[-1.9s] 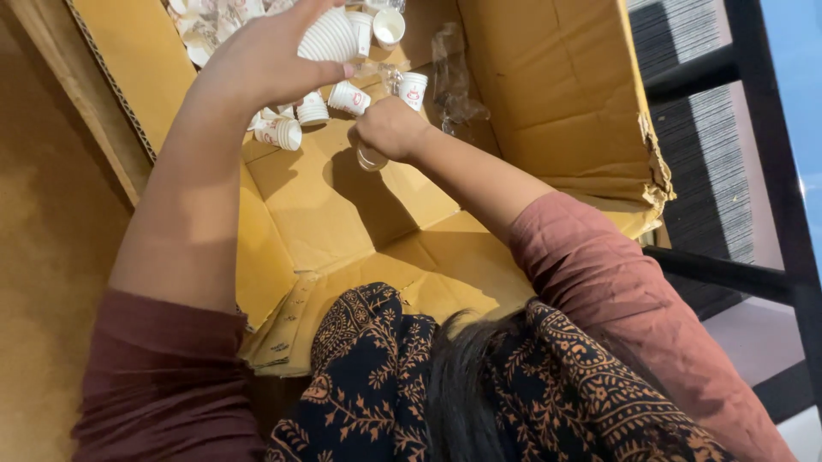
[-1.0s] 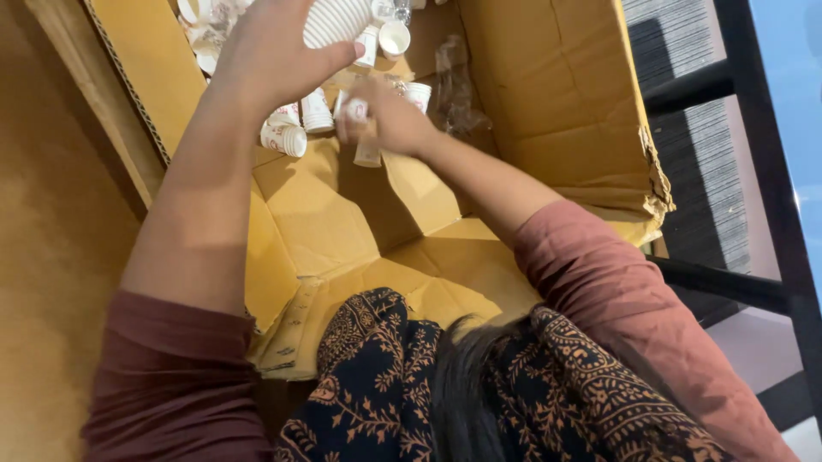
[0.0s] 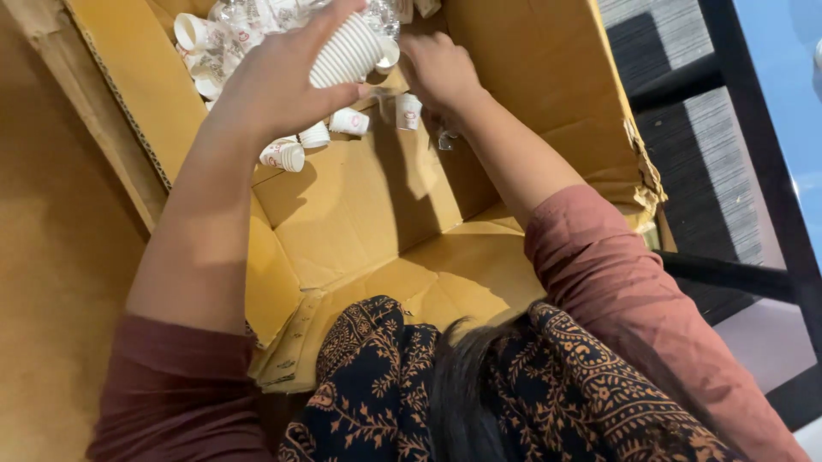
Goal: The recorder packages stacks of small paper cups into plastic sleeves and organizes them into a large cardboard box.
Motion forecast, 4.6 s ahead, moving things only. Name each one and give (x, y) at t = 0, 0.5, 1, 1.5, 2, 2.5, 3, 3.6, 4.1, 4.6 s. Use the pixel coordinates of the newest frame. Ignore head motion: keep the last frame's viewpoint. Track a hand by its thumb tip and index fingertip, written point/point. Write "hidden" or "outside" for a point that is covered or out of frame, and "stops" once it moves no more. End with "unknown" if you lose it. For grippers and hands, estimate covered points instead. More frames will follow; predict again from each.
stack of white paper cups: (347, 54) (352, 58) (342, 46) (356, 50) (332, 53) (342, 46) (325, 46) (362, 40) (351, 45) (349, 11)
few nested paper cups: (408, 112) (404, 142) (430, 139) (421, 146) (407, 156) (406, 170) hidden hidden hidden hidden
few nested paper cups: (349, 122) (349, 122) (349, 122) (349, 122) (349, 122) (349, 122) (349, 122) (387, 140) (404, 149) (407, 159)
left hand: (361, 95)/outside (364, 102)/(361, 7) (363, 88)/outside (372, 94)/outside (362, 90)/outside (360, 86)/outside (353, 83)/outside (374, 85)/outside (361, 90)/outside (366, 64)/outside
right hand: (399, 63)/(400, 42) (397, 138)/(393, 93) (371, 2)/outside (420, 140)/(419, 120) (350, 1)/outside (410, 169)/(419, 157) outside/(349, 27) (349, 118)/(335, 105) (384, 113)/(381, 60) outside

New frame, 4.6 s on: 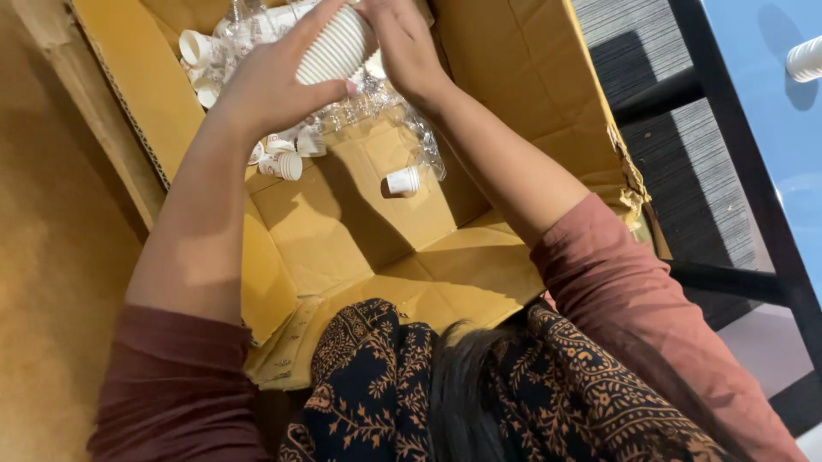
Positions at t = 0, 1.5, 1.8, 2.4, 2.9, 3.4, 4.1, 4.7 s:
stack of white paper cups: (334, 49) (345, 58) (342, 72) (342, 44) (331, 69) (336, 53) (340, 49) (552, 248)
few nested paper cups: (402, 181) (402, 181) (402, 181) (395, 196) (401, 146) (391, 161) hidden hidden
left hand: (351, 96)/outside (362, 101)/(346, 4) (360, 111)/(357, 16) (355, 90)/outside (346, 111)/(335, 6) (352, 102)/(339, 8) (347, 99)/(329, 2) (461, 126)/(486, 139)
right hand: outside/(354, 10) outside/(396, 6) (363, 6)/(359, 12) (397, 186)/(389, 158) (360, 13)/(361, 4) (396, 173)/(381, 147) (328, 74)/(350, 5) (464, 238)/(488, 177)

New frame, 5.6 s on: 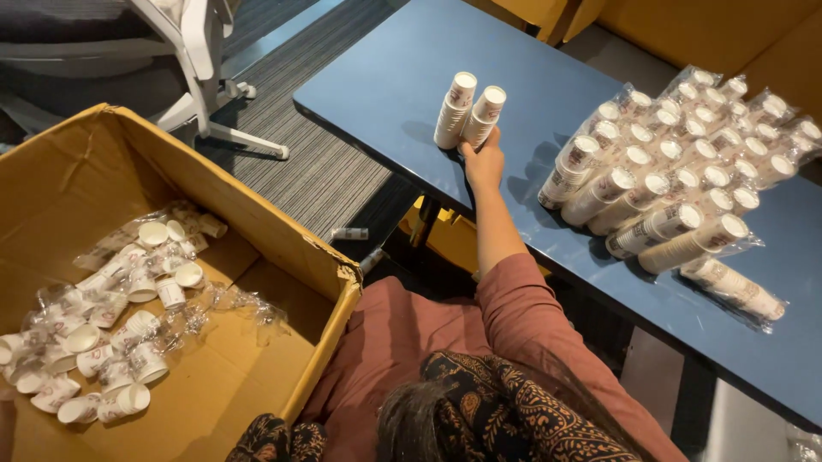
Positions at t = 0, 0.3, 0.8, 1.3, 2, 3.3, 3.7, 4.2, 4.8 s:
stack of white paper cups: (484, 118) (472, 115) (398, 169) stops
few nested paper cups: hidden hidden hidden hidden hidden (266, 333) (218, 349) (240, 332) (203, 328)
clear plastic sleeve: hidden hidden hidden (140, 332) (200, 374) (213, 420) stops
right hand: (460, 140)/(488, 124) (450, 143)/(479, 123) (448, 204)/(471, 174) (208, 254)/(184, 223) (224, 327)/(215, 319) (258, 333)/(253, 325) (235, 347)/(229, 337) (242, 319)/(232, 298) (91, 310)/(65, 287)

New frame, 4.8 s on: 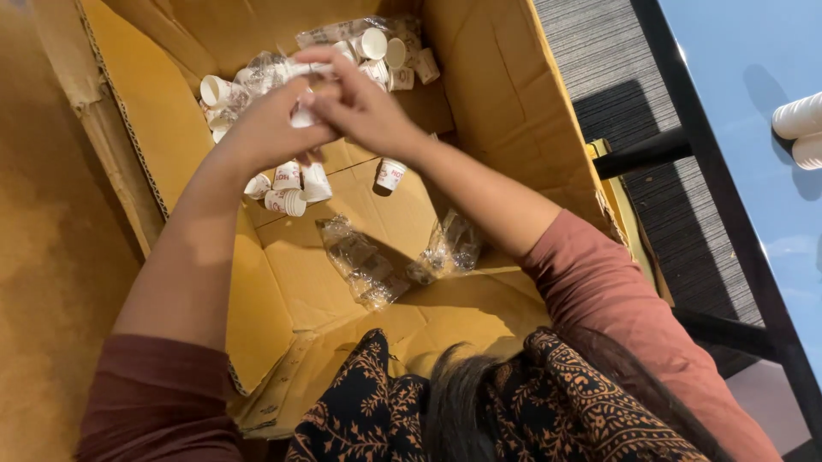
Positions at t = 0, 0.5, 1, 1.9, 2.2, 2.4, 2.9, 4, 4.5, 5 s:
stack of white paper cups with red print: (304, 110) (302, 108) (317, 102) (305, 106) (320, 111) (311, 105) (314, 116) (317, 117) (317, 120) (324, 115)
few nested paper cups: (389, 175) (390, 167) (396, 165) (396, 165) (396, 165) (396, 165) (394, 167) (386, 259) hidden hidden
left hand: (340, 128)/(316, 74) (333, 130)/(312, 62) (343, 119)/(316, 44) (332, 131)/(311, 77) (342, 136)/(324, 49) (337, 131)/(317, 73) (343, 140)/(317, 96) (345, 142)/(321, 98) (335, 144)/(318, 84) (352, 140)/(328, 96)
right hand: (320, 98)/(311, 60) (398, 156)/(392, 130) (363, 59)/(367, 25) (396, 139)/(394, 100) (350, 82)/(353, 36) (353, 102)/(350, 62) (388, 159)/(391, 127) (395, 260)/(369, 245) (332, 79)/(323, 58) (428, 155)/(429, 126)

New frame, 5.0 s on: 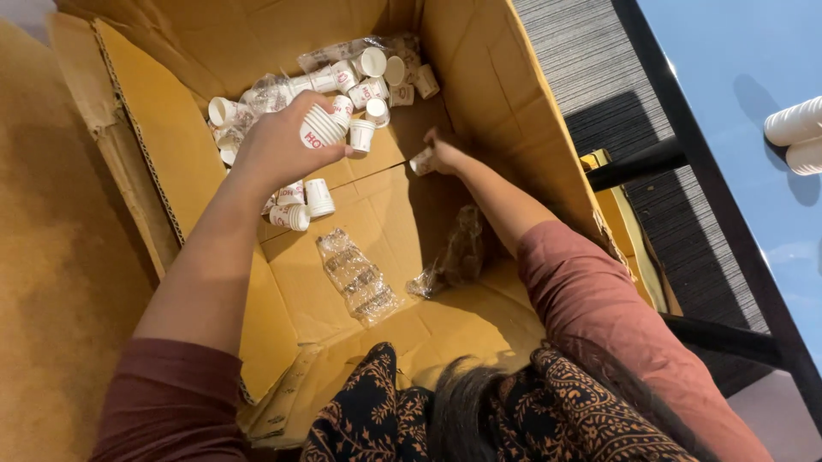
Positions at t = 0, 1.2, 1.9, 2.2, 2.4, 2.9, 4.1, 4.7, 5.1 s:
stack of white paper cups with red print: (321, 128) (307, 123) (314, 105) (320, 110) (312, 103) (311, 113) (291, 98) (306, 110) (309, 113)
small white paper cup: (423, 162) (406, 139) hidden hidden hidden hidden hidden hidden hidden
few nested paper cups: (319, 198) (319, 198) (319, 198) (322, 189) (359, 180) (387, 174) (377, 165) (392, 173) (375, 176)
left hand: (348, 152)/(324, 111) (332, 150)/(312, 97) (351, 122)/(314, 76) (349, 131)/(327, 77) (340, 127)/(317, 72) (337, 136)/(315, 87) (328, 110)/(296, 77) (337, 124)/(313, 90) (342, 133)/(318, 73)
right hand: (427, 164)/(427, 136) (407, 139)/(407, 123) (332, 182)/(325, 167) (328, 191)/(328, 186) (360, 170)/(362, 165) (387, 155)/(390, 153) (372, 161)/(373, 151) (397, 157)/(391, 134) (361, 76)/(359, 37)

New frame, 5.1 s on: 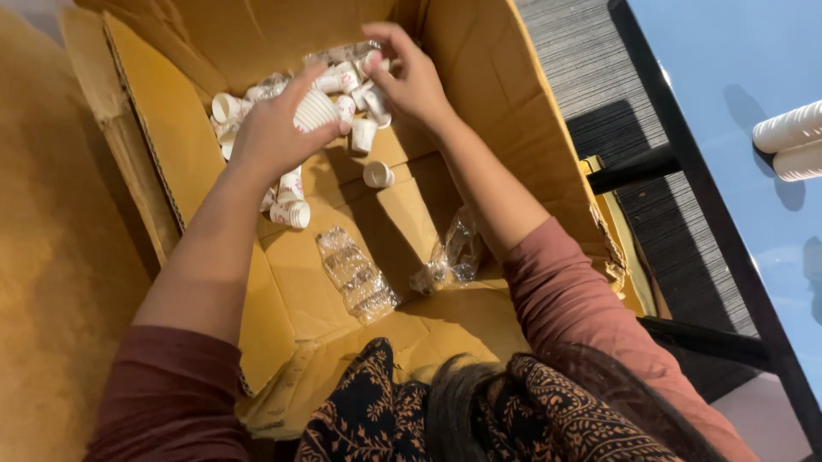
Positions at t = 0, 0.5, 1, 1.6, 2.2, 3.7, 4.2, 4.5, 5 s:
stack of white paper cups with red print: (315, 110) (319, 118) (315, 109) (310, 116) (311, 116) (309, 106) (315, 120) (319, 121) (336, 109)
few nested paper cups: (378, 175) (378, 175) (381, 178) (376, 150) (346, 81) hidden hidden hidden hidden
small white paper cup: hidden hidden hidden (370, 206) (370, 206) (409, 254) (366, 89) hidden hidden
left hand: (347, 132)/(324, 71) (343, 138)/(324, 66) (338, 128)/(317, 75) (335, 138)/(315, 80) (337, 143)/(316, 70) (334, 132)/(312, 68) (335, 148)/(324, 75) (334, 154)/(326, 79) (351, 144)/(342, 70)
right hand: (366, 75)/(365, 36) (361, 56)/(362, 36) (375, 183)/(386, 165) (373, 146)/(384, 147) (350, 74)/(346, 82) (393, 237)/(390, 223) (371, 91)/(359, 88) (329, 104)/(314, 106) (365, 142)/(370, 133)

